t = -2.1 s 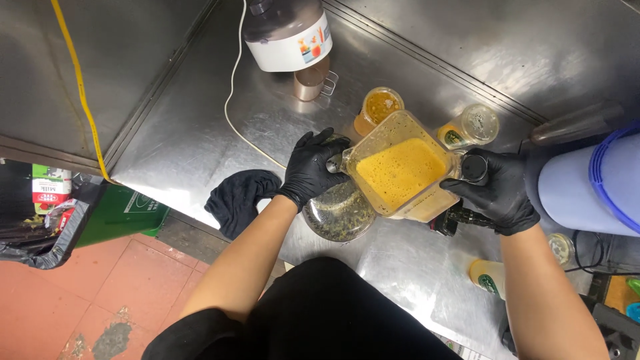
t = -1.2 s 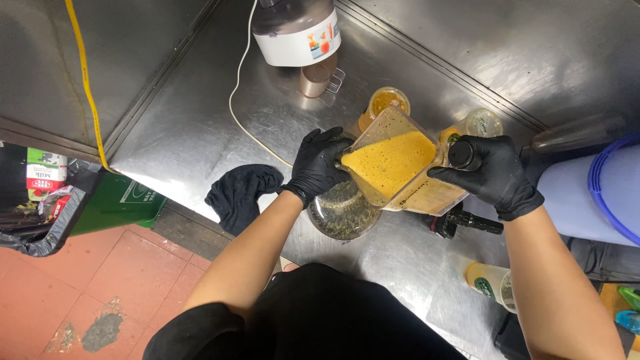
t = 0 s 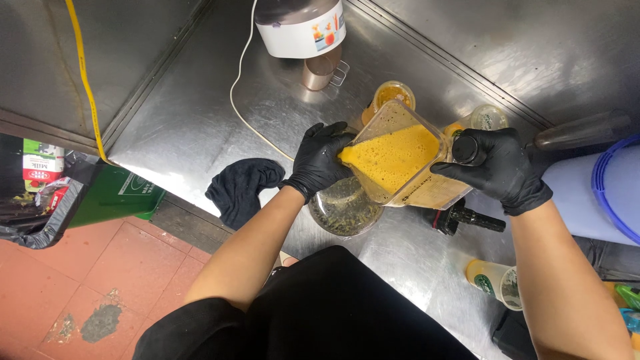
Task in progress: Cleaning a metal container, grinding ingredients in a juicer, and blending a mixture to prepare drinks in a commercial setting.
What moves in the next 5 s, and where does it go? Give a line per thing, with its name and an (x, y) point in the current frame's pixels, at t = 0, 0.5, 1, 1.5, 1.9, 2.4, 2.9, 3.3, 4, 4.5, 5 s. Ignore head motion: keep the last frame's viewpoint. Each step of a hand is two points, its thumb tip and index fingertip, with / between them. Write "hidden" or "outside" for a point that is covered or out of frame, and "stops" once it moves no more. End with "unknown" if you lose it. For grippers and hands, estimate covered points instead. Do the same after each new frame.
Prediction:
right hand: (439, 173)/(451, 152) (438, 174)/(450, 151) (434, 171)/(449, 142) (435, 172)/(448, 143) (435, 172)/(449, 146) (435, 170)/(449, 138) stops

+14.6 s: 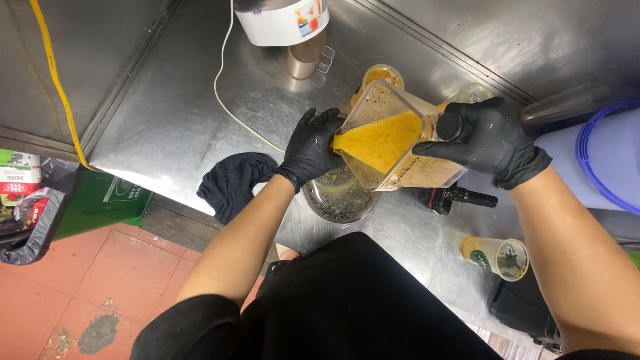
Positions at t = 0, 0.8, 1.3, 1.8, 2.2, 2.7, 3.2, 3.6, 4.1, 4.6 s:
right hand: (422, 152)/(435, 115) (421, 150)/(439, 123) (422, 151)/(439, 121) (423, 152)/(439, 116) (421, 151)/(439, 118) (423, 151)/(439, 117) (422, 150)/(441, 124) (423, 141)/(451, 133) (424, 141)/(439, 122) (423, 139)/(440, 123)

